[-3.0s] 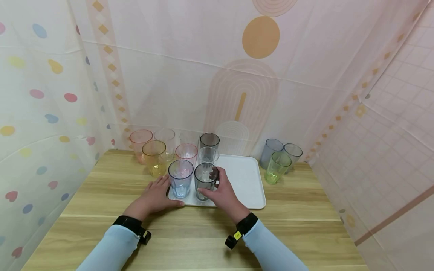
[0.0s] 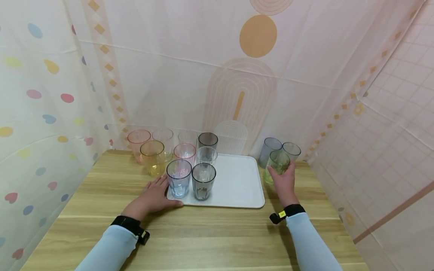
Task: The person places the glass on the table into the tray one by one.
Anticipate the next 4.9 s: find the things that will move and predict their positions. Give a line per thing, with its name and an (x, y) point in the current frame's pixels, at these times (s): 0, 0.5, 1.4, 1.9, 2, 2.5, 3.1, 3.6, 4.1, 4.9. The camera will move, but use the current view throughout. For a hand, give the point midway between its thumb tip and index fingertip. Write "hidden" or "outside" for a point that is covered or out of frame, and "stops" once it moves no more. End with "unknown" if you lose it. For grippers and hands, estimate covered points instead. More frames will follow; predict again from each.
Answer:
green glass: (276, 166) (262, 163) (231, 154) (228, 150) stops
right hand: (266, 162) (253, 159) (222, 148) (219, 145) (219, 145) (218, 145) (225, 149) (268, 160) (283, 154) (281, 154)

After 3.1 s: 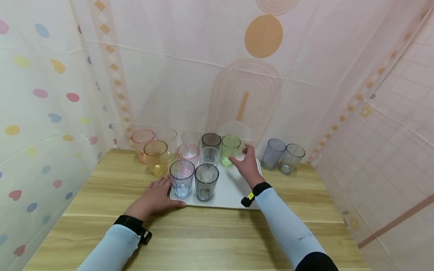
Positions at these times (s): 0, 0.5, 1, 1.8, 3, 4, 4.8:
clear light blue glass: (291, 158) (291, 158) (291, 158) (291, 161) (257, 168) (232, 165) (230, 167)
right hand: (228, 150) (272, 161) (287, 156) (285, 155) (251, 163) (225, 160) (223, 161)

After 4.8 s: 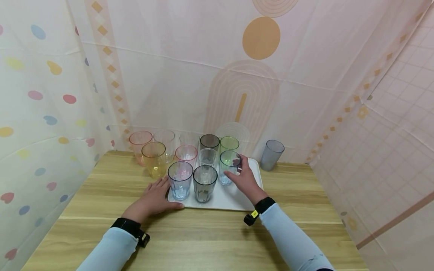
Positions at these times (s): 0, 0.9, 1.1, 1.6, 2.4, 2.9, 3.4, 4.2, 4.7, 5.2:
frosted blue glass: (271, 155) (271, 155) (271, 155) (271, 155) (276, 165) (280, 176) (257, 184) (230, 186) stops
right hand: (221, 162) (258, 161) (267, 156) (264, 150) (269, 159) (272, 169) (251, 177) (222, 180) stops

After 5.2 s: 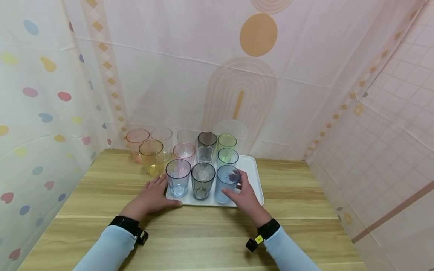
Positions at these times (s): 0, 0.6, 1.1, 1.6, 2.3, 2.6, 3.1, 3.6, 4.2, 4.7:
amber yellow glass: (153, 157) (153, 157) (153, 157) (153, 157) (149, 166) (148, 180) (184, 209) (218, 224) (221, 225) (242, 218)
right hand: (218, 178) (229, 188) (246, 200) (251, 203) (254, 203) (251, 204) (235, 207) (214, 218) (213, 220) (234, 211)

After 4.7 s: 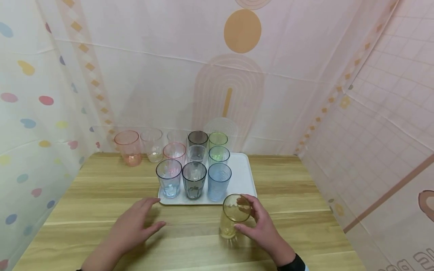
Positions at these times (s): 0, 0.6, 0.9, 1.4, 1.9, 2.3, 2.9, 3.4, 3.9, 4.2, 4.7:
amber yellow glass: (234, 215) (244, 205) (246, 189) (242, 163) (239, 150) stops
left hand: (155, 209) (137, 205) (137, 205) (135, 204) (135, 203) (133, 203) (134, 203) (134, 200) (133, 199) (129, 194) (112, 151)
right hand: (227, 208) (238, 197) (239, 182) (235, 156) (232, 144) (230, 143) (232, 143) (243, 170) (244, 200) (243, 206) (242, 209)

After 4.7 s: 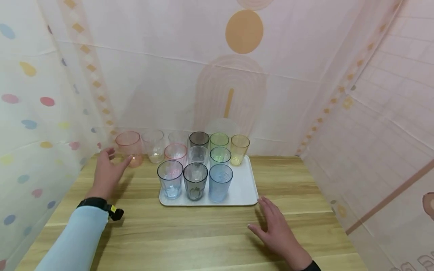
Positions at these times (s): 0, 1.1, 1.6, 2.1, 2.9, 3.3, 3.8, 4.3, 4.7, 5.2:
salmon pink glass: (131, 148) (129, 166) (140, 195) (191, 213) (214, 222) (217, 220) (237, 213) (247, 200) (246, 174) (242, 165)
left hand: (113, 151) (116, 156) (128, 191) (180, 210) (205, 216) (198, 214) (151, 205) (137, 205) (136, 206) (132, 209)
right hand: (243, 211) (247, 208) (239, 208) (216, 212) (205, 218) (208, 215) (229, 207) (239, 194) (238, 170) (235, 160)

